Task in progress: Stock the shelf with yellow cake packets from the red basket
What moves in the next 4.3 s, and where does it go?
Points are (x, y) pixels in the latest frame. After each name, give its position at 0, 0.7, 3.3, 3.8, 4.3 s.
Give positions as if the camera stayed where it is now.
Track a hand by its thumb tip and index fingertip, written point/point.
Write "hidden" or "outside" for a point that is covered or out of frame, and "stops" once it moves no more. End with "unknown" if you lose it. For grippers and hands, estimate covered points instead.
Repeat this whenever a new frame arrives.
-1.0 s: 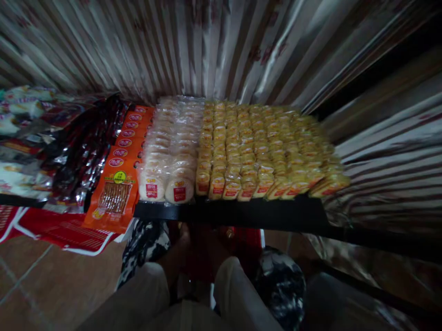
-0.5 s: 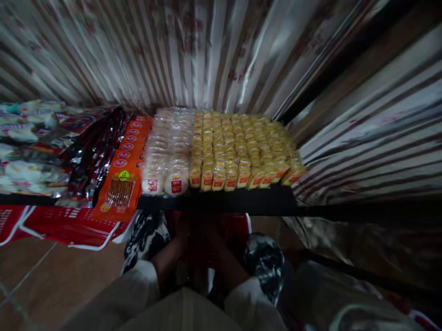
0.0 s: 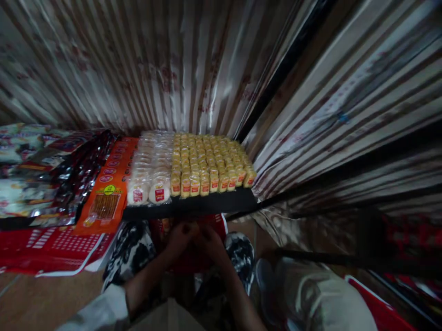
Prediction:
yellow cake packet with red label: (194, 229) (245, 189) (243, 183) stops
right hand: (199, 234)/(197, 228) (242, 198)/(250, 193) unknown

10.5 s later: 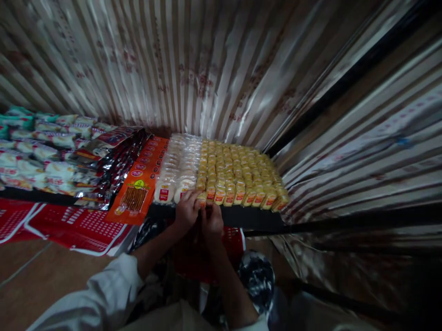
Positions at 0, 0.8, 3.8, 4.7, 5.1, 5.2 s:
left hand: (199, 198)/(203, 191) (198, 194)/(201, 186) (195, 235)/(198, 235) (206, 213)/(208, 202) stops
right hand: (205, 207)/(205, 204) (204, 206)/(202, 202) (199, 236)/(199, 231) (212, 209)/(216, 203) (211, 210)/(213, 206) (211, 210)/(212, 206)

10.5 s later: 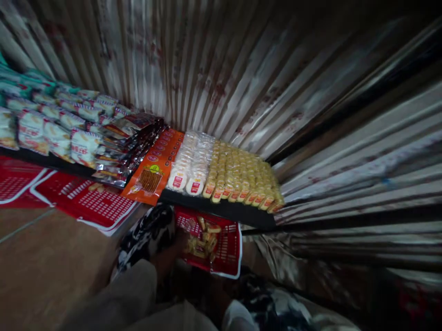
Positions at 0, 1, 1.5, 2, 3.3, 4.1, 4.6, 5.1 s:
yellow cake packet with red label: hidden (195, 239) (202, 227) (208, 221) (234, 209) (228, 198) stops

